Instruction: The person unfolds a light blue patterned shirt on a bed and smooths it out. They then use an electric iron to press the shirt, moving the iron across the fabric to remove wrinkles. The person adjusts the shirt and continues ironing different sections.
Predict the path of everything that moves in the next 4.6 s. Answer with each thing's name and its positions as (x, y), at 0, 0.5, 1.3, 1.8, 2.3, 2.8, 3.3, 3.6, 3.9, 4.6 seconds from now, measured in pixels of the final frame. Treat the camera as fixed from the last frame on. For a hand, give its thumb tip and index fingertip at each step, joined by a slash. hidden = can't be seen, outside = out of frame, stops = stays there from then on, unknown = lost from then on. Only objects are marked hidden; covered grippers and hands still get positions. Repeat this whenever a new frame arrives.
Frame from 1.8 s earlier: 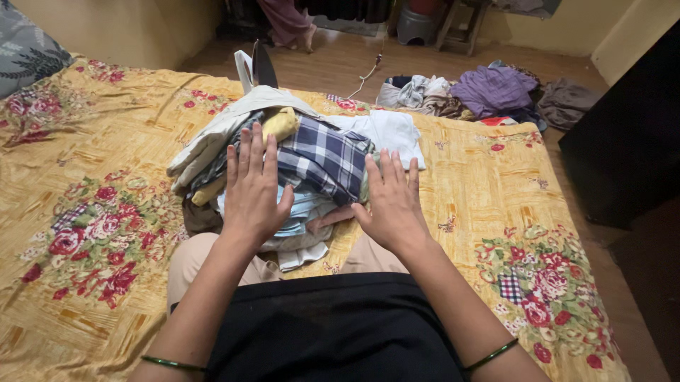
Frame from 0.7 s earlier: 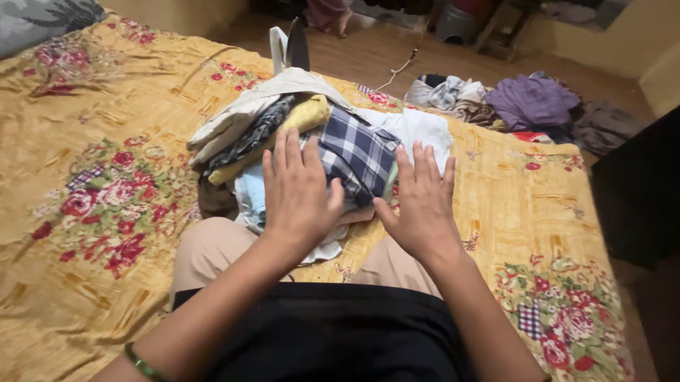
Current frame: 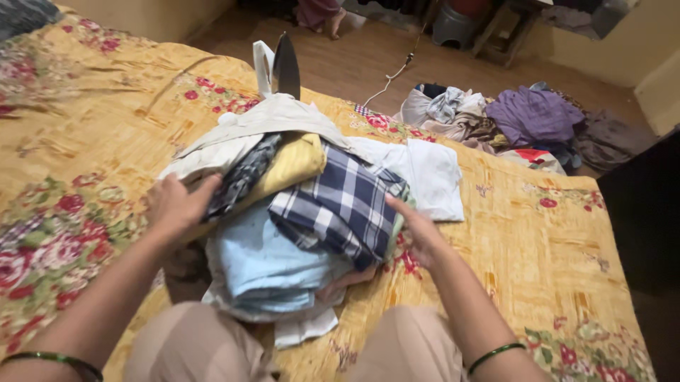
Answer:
stack of folded clothes: (285, 202) (291, 210) (281, 185) (85, 128) (44, 206) (60, 216) stops
crumpled white shirt: (305, 324) (305, 324) (305, 324) (305, 324) (305, 324) (305, 324) (297, 163) (281, 152) (178, 148) outside
folded white garment: (423, 178) (423, 178) (423, 178) (423, 178) (423, 178) (423, 178) (428, 169) (390, 144) (189, 42) (73, 152)
light blue patterned shirt: (271, 265) (274, 278) (253, 249) (37, 220) outside (62, 265) stops
left hand: (215, 179)/(173, 180) (208, 178)/(228, 197) (190, 172)/(209, 168) outside (90, 216)/(25, 193) (316, 212)/(262, 171) (316, 211)/(324, 171) (276, 169)/(280, 144) (122, 98)/(107, 60) (42, 295)/(16, 248)
right hand: (390, 200)/(389, 207) (378, 209)/(367, 218) (359, 206)/(343, 213) (203, 140)/(190, 148) (218, 211)/(240, 177) (346, 214)/(393, 181) (408, 200)/(424, 161) (396, 179)/(411, 146) (232, 107)/(231, 47) (146, 240)/(95, 200)

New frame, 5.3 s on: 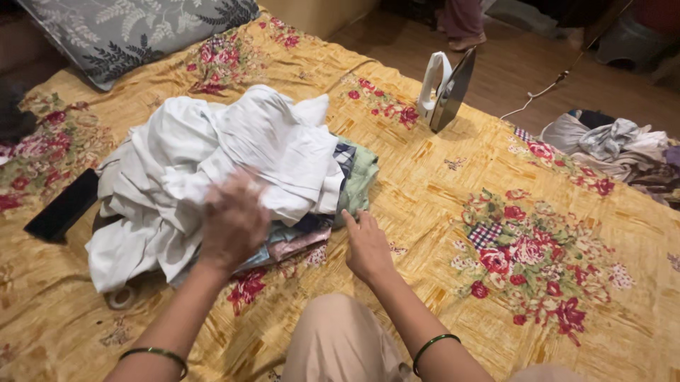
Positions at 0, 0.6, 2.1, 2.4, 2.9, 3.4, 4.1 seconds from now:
light blue patterned shirt: (266, 244) (259, 231) (615, 253) outside outside outside (575, 288)
left hand: (260, 211)/(251, 193) (234, 223)/(230, 218) (507, 306)/(528, 204) (609, 230)/(635, 201) outside/(676, 159) (657, 166)/(660, 160) (523, 265)/(541, 221)
right hand: (355, 244)/(346, 211) (332, 258)/(329, 223) outside/(650, 189) outside outside outside (649, 316)/(679, 302)

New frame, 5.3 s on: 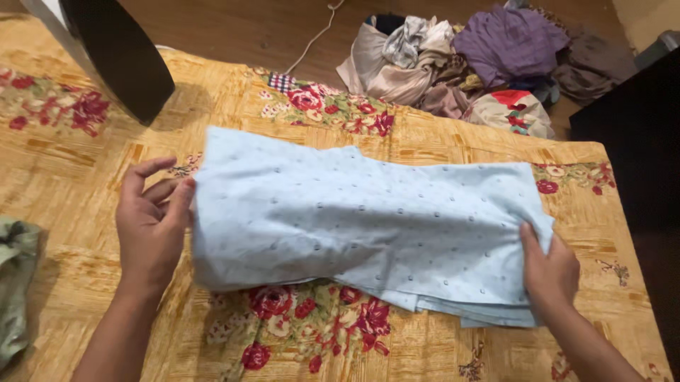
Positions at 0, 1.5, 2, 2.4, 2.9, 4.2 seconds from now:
light blue patterned shirt: (367, 228) (371, 214) (361, 206) (371, 211) (402, 249) (361, 274)
left hand: (190, 184)/(172, 162) (335, 251)/(321, 184) (338, 237)/(325, 176) (321, 237)/(325, 197) (221, 193)/(245, 166) outside
right hand: (517, 229)/(532, 241) (417, 277)/(408, 216) (418, 268)/(407, 209) (400, 245)/(400, 205) (468, 294)/(452, 246) outside

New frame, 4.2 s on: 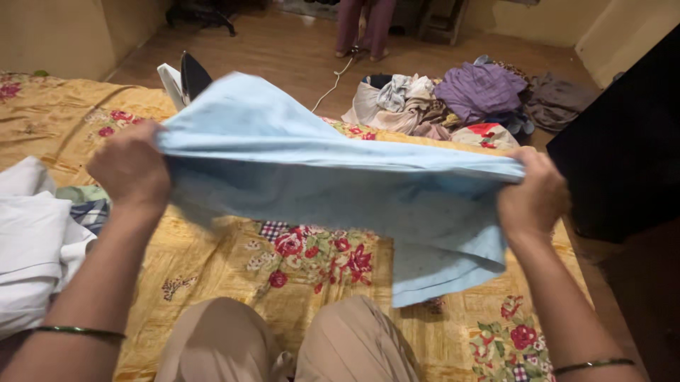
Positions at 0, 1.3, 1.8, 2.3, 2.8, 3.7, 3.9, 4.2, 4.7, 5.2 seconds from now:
light blue patterned shirt: (340, 175) (345, 240) (380, 205) (382, 211) (370, 228) (360, 215) (347, 218) (349, 219) (341, 208) (334, 205)
left hand: (153, 131)/(160, 132) (243, 159)/(245, 153) (328, 202)/(334, 170) (262, 196)/(261, 184) (260, 275)/(252, 275) (201, 266)/(185, 219) (171, 243)/(175, 227) (146, 256)/(132, 233) (189, 212)/(197, 210) (177, 259)/(192, 203)
right hand: (518, 169)/(507, 157) (473, 207)/(476, 201) (414, 207)/(437, 174) (322, 277)/(332, 233) (324, 278)/(326, 237) (268, 156)/(267, 164) (308, 134)/(303, 140) (347, 153)/(368, 143) (334, 164)/(339, 158) (292, 224)/(300, 189)

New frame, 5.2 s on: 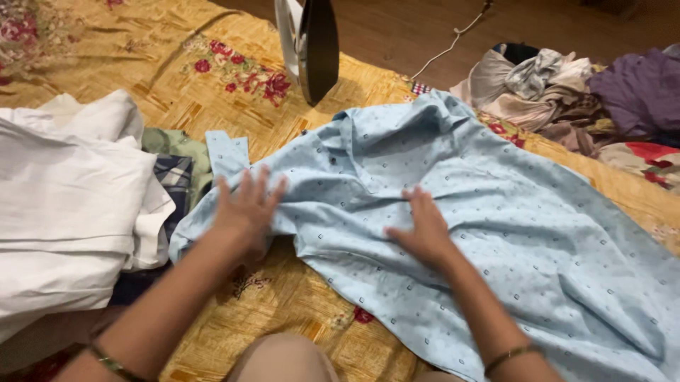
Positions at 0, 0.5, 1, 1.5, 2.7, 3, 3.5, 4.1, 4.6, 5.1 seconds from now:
light blue patterned shirt: (452, 228) (483, 258) (489, 257) (489, 251) (490, 206) (485, 166) (541, 187) (493, 217) (482, 220) (476, 229)
left hand: (252, 243)/(281, 179) (290, 223)/(305, 215) (315, 246)/(325, 212) (297, 198)/(297, 195) (385, 207)/(403, 172) (397, 149)/(401, 133) (298, 155)/(311, 132) (313, 230)/(291, 183) (262, 182)/(276, 171) (257, 214)/(266, 164)
right hand: (386, 230)/(406, 189) outside/(506, 331) outside outside (662, 271)/(626, 255) outside outside outside outside (619, 370)/(623, 352)

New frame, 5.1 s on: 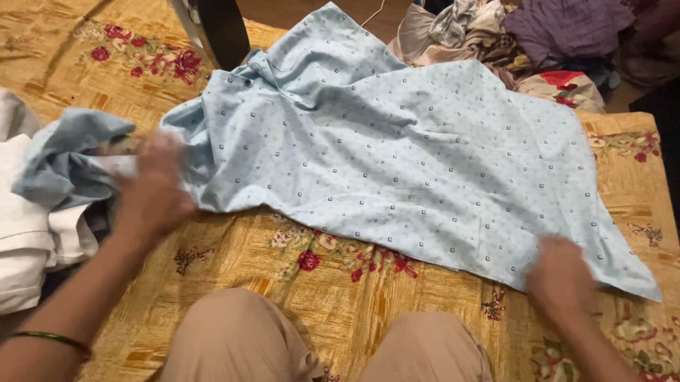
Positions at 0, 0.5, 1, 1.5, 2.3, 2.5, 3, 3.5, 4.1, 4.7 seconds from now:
light blue patterned shirt: (393, 164) (388, 167) (363, 178) (375, 171) (376, 155) (396, 155) (418, 167) (416, 169) (414, 139) (411, 140)
left hand: (178, 192)/(174, 138) (206, 200)/(209, 200) (168, 233)/(167, 224) (341, 203)/(342, 167) (459, 220)/(460, 187) (462, 221)/(460, 185) (449, 211)/(453, 174) (412, 171)/(403, 137) (420, 106)/(416, 75) (384, 34)/(374, 28)
right hand: (532, 262)/(535, 247) (431, 235)/(424, 221) (398, 285)/(395, 271) (365, 227)/(376, 194) (566, 235)/(588, 240) (599, 249)/(611, 250) (473, 217)/(476, 190) (560, 227)/(587, 207) (566, 155)/(586, 139) (570, 104)/(568, 116)

